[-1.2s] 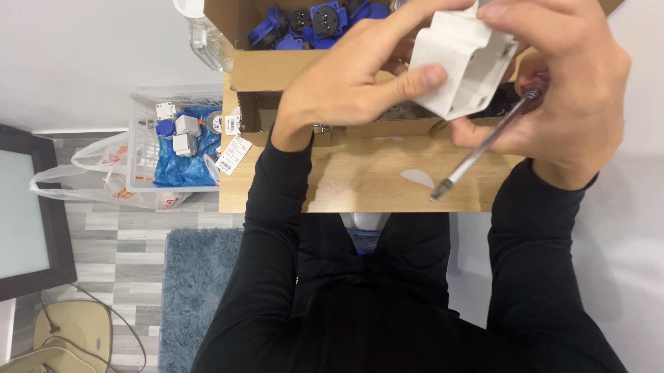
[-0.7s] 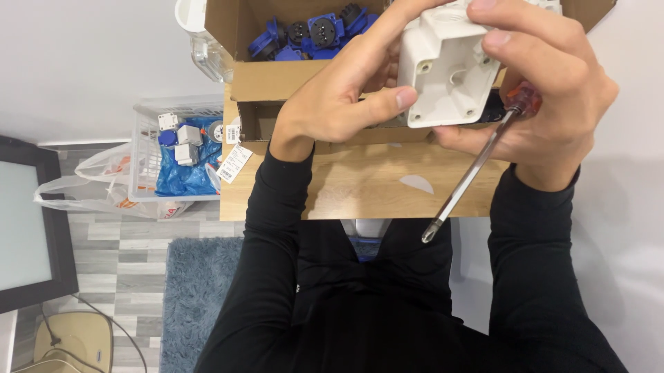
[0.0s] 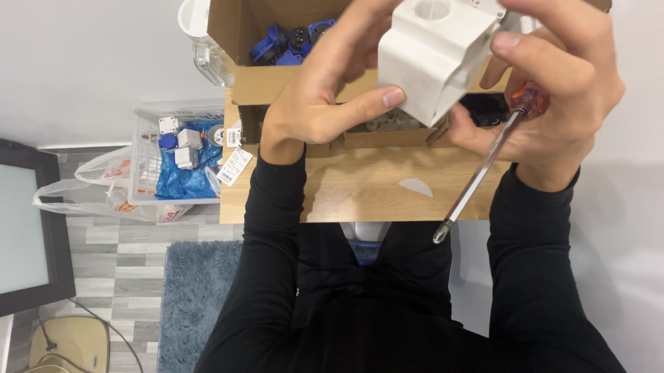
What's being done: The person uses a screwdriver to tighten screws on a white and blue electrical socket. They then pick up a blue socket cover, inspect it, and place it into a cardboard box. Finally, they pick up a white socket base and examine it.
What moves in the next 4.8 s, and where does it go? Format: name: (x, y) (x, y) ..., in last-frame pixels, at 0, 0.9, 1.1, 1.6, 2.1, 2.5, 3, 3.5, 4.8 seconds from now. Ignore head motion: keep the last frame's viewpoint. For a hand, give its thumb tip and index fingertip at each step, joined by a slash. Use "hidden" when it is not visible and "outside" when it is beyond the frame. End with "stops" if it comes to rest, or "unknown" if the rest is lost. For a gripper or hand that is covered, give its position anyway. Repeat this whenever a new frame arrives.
white plastic socket base: (436, 57) (428, 60) (428, 60) (427, 57) (397, 45) (395, 45) (398, 62) (395, 62) hidden
red-handled screwdriver: (493, 155) (488, 146) (485, 142) (489, 136) (499, 139) (497, 138) (491, 140) (489, 140) hidden
left hand: (400, 90)/outside (413, 92)/(417, 21) (413, 93)/(415, 24) (410, 91)/(410, 29) (389, 93)/outside (401, 89)/outside (407, 86)/(413, 12) (406, 93)/(422, 3) (451, 38)/(419, 32)
right hand: (442, 92)/(507, 42) (455, 67)/(498, 32) (452, 69)/(497, 32) (446, 74)/(501, 23) (458, 70)/(520, 16) (456, 73)/(514, 19) (449, 80)/(505, 23) (445, 91)/(498, 26) unknown

